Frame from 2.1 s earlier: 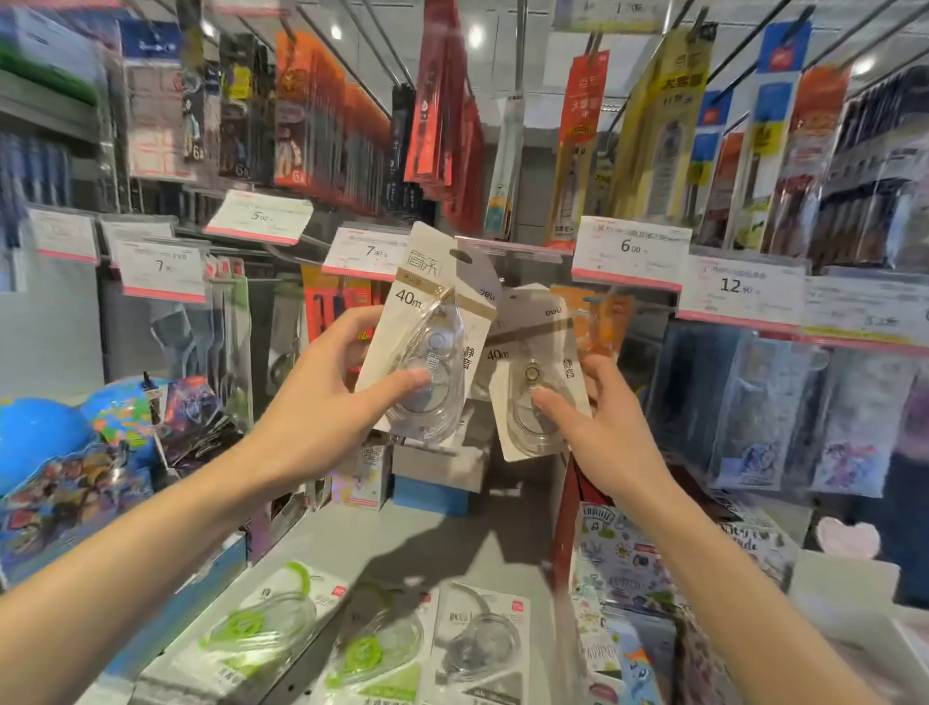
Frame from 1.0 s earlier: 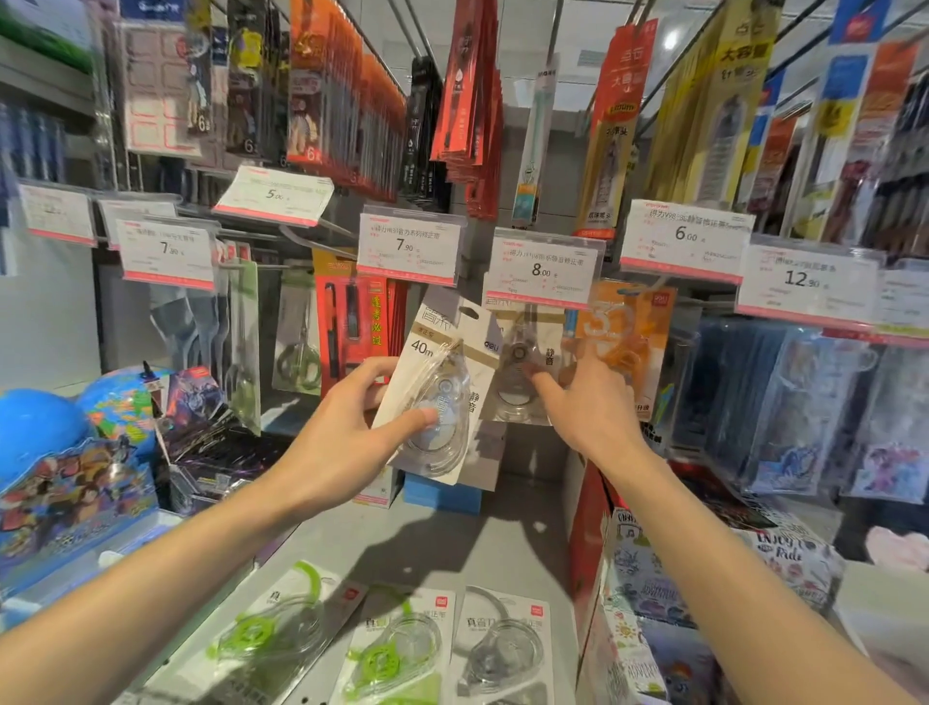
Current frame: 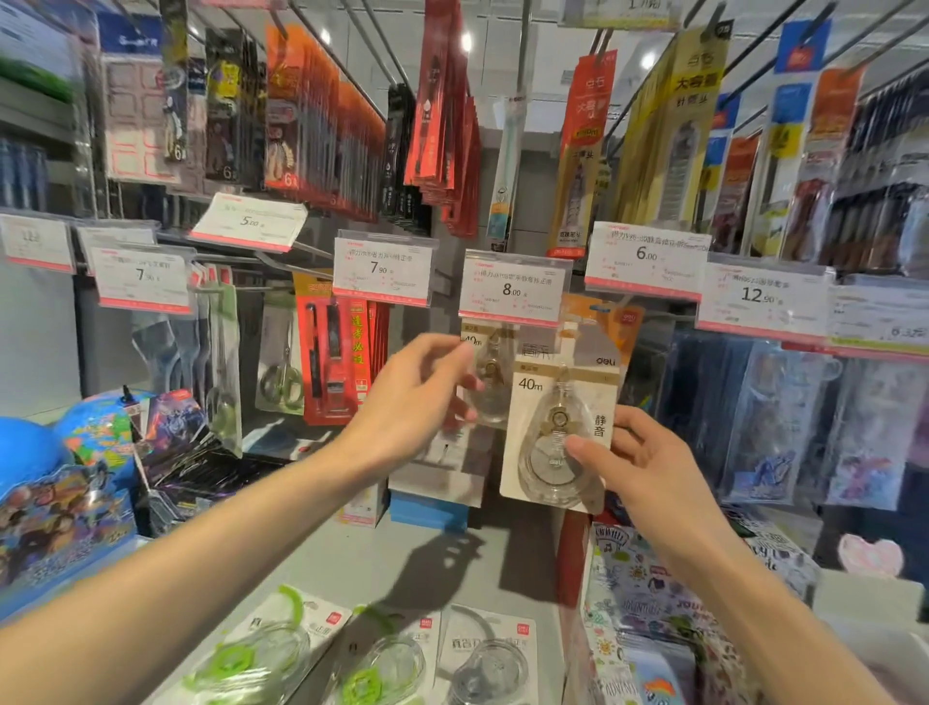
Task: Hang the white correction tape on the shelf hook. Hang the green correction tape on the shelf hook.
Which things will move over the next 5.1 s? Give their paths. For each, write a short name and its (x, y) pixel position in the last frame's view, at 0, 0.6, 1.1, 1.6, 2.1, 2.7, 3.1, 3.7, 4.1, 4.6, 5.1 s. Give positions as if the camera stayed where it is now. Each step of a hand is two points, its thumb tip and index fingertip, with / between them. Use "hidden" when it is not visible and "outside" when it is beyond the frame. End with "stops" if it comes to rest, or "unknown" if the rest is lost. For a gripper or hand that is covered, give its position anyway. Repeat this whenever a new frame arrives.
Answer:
white correction tape pack: (562, 420) (521, 383) (510, 377) (495, 380) (499, 369) (498, 366) (493, 367) (496, 356) stops
green correction tape pack: (261, 654) (261, 654) (261, 654) (261, 654) (261, 654) (261, 654) (261, 654) (261, 654) (261, 654) (241, 661) (254, 637)
green correction tape pack: (383, 661) (383, 661) (383, 661) (383, 661) (383, 661) (383, 661) (383, 661) (383, 661) (383, 661) (379, 692) (380, 691)
8.00 price tag: (514, 289) (523, 264) (515, 279) (514, 295) stops
left hand: (467, 347)/(472, 342) (468, 244)/(471, 289) (457, 281)/(463, 317) (479, 373)/(468, 334) (483, 363)/(462, 316) (488, 358)/(468, 314) (464, 371)/(457, 348) (388, 497)/(394, 482) (295, 513)/(304, 498) (278, 660)/(301, 598) (289, 659)/(280, 617)
right hand: (575, 439)/(577, 411) (530, 400)/(538, 373) (516, 386)/(553, 331) (506, 382)/(543, 335) (513, 391)/(540, 326) (506, 387)/(535, 332) (528, 396)/(532, 377) (567, 531)/(556, 516) (490, 540)/(486, 527) (366, 635)/(385, 618) (357, 616)/(375, 613)

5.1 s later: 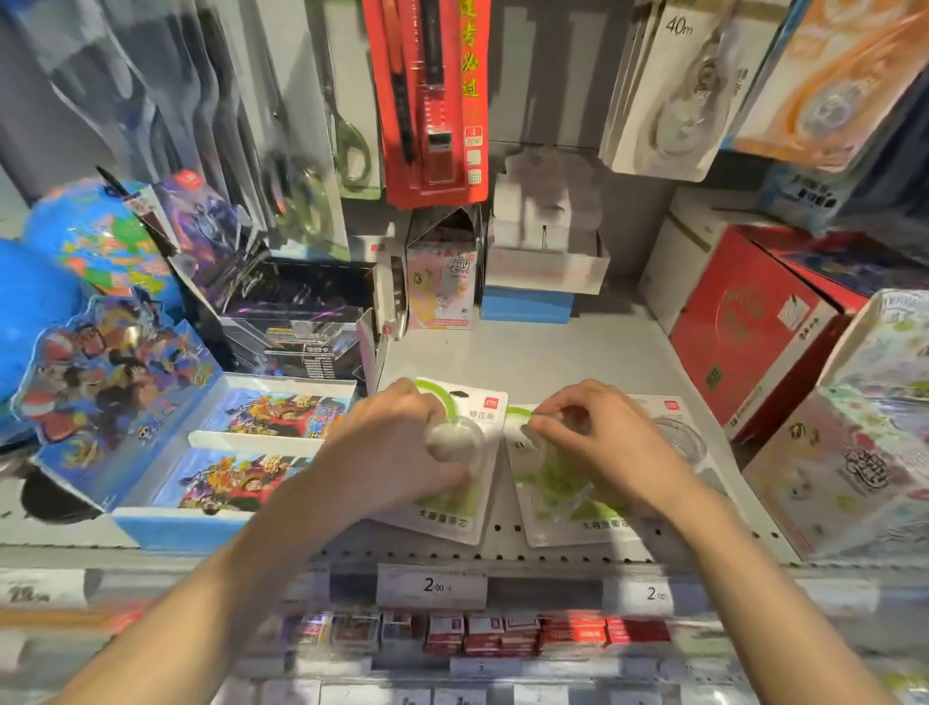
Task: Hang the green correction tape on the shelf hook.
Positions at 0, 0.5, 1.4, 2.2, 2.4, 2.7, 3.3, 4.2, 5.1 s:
green correction tape pack: (440, 458) (499, 372) (440, 361) (448, 349) (439, 345) (440, 338) (490, 252) (515, 110) outside
green correction tape pack: (569, 480) (575, 476) (527, 435) (509, 364) (501, 362) (519, 361) (633, 266) (818, 143) (670, 16)
left hand: (475, 469)/(445, 433) (488, 369)/(455, 298) (446, 364)/(424, 334) (474, 356)/(448, 324) (466, 357)/(439, 319) (456, 347)/(437, 312) (505, 259)/(477, 191) (577, 92)/outside outside
right hand: (527, 420)/(534, 413) (553, 335)/(552, 325) (501, 446)/(518, 382) (490, 369)/(509, 322) (502, 356)/(513, 313) (530, 379)/(546, 356) (659, 273)/(666, 236) (844, 134)/(829, 94) (687, 19)/(698, 15)

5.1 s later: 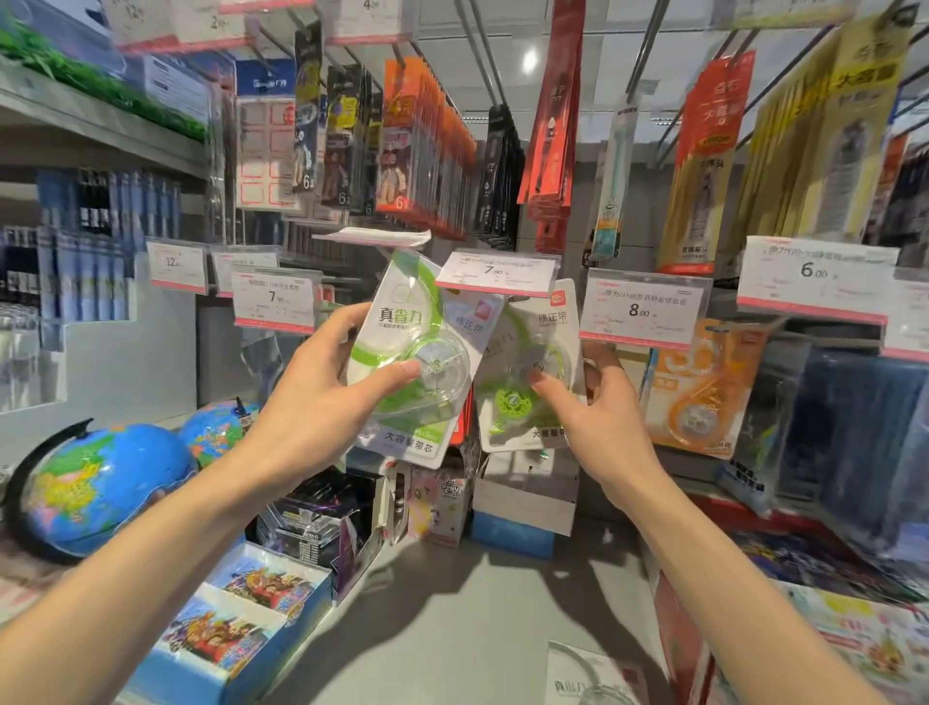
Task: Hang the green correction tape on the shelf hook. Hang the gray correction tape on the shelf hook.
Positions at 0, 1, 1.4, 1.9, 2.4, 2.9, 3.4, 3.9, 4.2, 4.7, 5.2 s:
green correction tape pack: (418, 360) (416, 386) (460, 405) (519, 423) (521, 381) (518, 361) (516, 370) (510, 366) (512, 367) (516, 357) (516, 357)
left hand: (415, 366)/(399, 308) (418, 388)/(398, 361) (449, 408)/(440, 388) (480, 397)/(479, 379) (455, 266)/(463, 292) (451, 269)/(465, 296) (462, 349)/(453, 338) (493, 359)/(467, 312) (506, 362)/(486, 314) (455, 427)/(454, 417) (507, 554)/(510, 545)
right hand: (533, 371)/(561, 364) (525, 360)/(564, 333) (518, 406)/(512, 400) (536, 429)/(552, 404) (531, 394)/(558, 388) (531, 365)/(556, 354) (537, 367)/(544, 383) (525, 365)/(564, 335) (527, 363)/(563, 336) (588, 435)/(584, 432) (598, 566)/(595, 559)

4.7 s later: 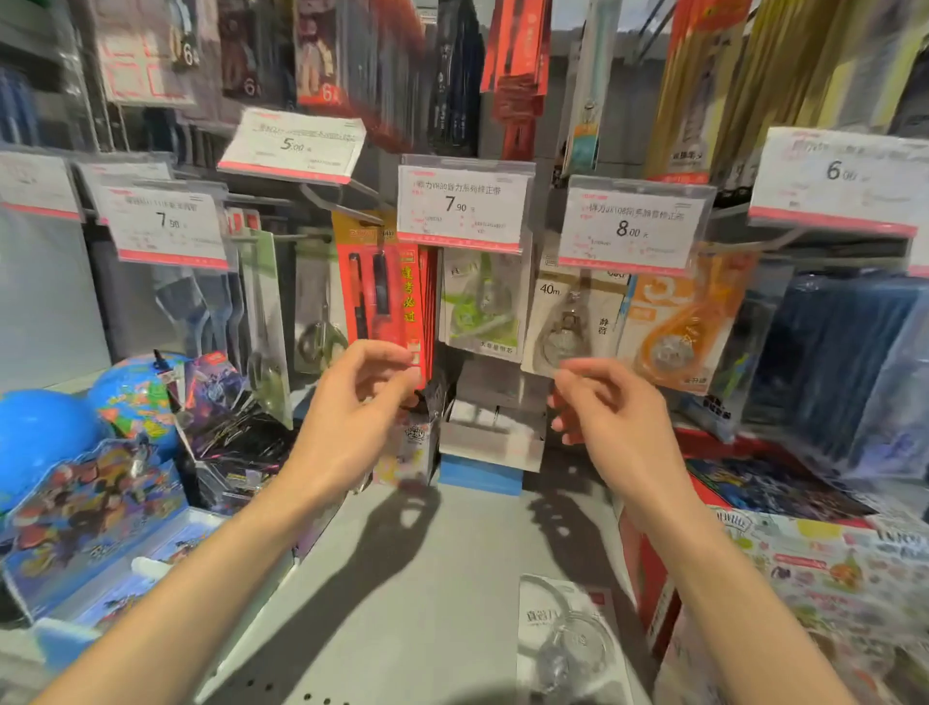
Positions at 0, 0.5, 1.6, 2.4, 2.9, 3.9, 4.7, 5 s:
gray correction tape pack: (572, 642) (572, 642) (542, 588) (450, 448) (581, 404) (484, 309) (473, 306) (468, 300)
7.90 price tag: (463, 205) (463, 205) (463, 205) (463, 205) (463, 205) (460, 167) (470, 209) (470, 209)
left hand: (414, 375)/(412, 363) (476, 503)/(480, 494) (523, 549)/(529, 529) (430, 418)/(432, 408) (505, 359)/(503, 351) (400, 179)/(428, 209) (411, 275)/(414, 265) (442, 310)/(424, 240)
right hand: (563, 376)/(558, 373) (572, 510)/(569, 503) (530, 591)/(580, 557) (494, 465)/(512, 431) (582, 412)/(596, 372) (506, 324)/(533, 303) (503, 302)/(523, 306) (494, 299)/(537, 254)

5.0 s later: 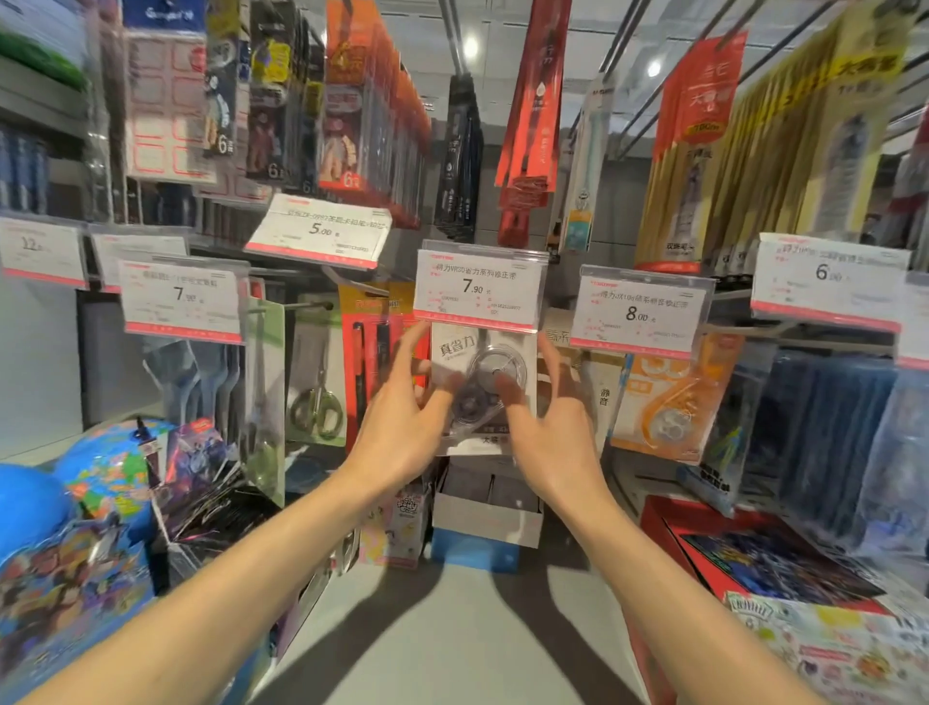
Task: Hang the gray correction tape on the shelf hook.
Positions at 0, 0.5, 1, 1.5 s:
left hand: (447, 382)/(432, 313) (464, 369)/(431, 315) (473, 369)/(432, 310) (477, 377)/(439, 313)
right hand: (500, 372)/(540, 328) (495, 375)/(533, 338) (522, 389)/(538, 355) (559, 436)/(566, 385)

